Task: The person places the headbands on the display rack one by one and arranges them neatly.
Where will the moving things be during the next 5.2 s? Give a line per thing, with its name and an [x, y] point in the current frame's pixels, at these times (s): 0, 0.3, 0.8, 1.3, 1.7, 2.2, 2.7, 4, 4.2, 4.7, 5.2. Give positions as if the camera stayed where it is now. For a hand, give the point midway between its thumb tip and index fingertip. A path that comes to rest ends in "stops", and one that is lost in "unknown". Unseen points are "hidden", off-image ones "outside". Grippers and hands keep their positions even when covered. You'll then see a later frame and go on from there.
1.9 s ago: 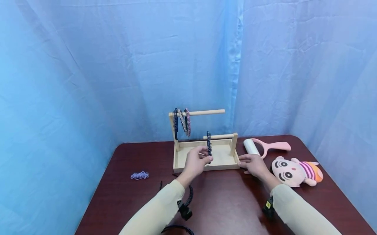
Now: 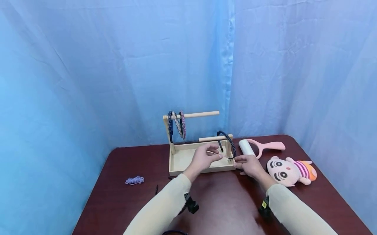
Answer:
black beaded toothed headband: [183, 209] [183, 209] [183, 209] [183, 209] [183, 209] [184, 200] [183, 201] [178, 191] [179, 186] [186, 165] [195, 145]
left hand: [224, 150] [208, 157] [177, 181] [168, 201] [168, 206] [168, 211] [169, 211] [169, 206] [173, 203] [186, 185] [200, 162]

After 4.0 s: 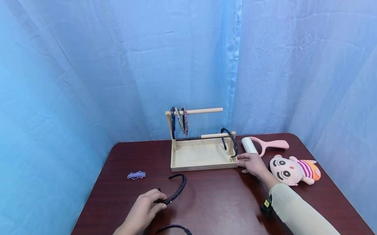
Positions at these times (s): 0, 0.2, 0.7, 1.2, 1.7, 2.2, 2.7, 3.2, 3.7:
black beaded toothed headband: [180, 189] [181, 184] [188, 163] [198, 143] [208, 136] [219, 136] [224, 138] stops
left hand: [170, 202] [174, 199] [187, 182] [202, 159] [211, 146] [223, 146] [227, 147] stops

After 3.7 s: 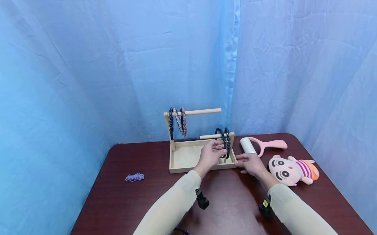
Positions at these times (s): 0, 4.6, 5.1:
black beaded toothed headband: [184, 232] [188, 222] [185, 220]
left hand: [227, 146] outside outside

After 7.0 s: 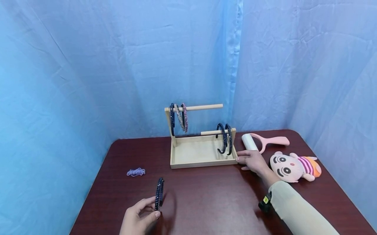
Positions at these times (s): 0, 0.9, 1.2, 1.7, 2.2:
black beaded toothed headband: [159, 193] [187, 159] [194, 144] [205, 136] [217, 133]
left hand: [164, 204] [191, 168] [198, 154] [210, 142] [221, 140]

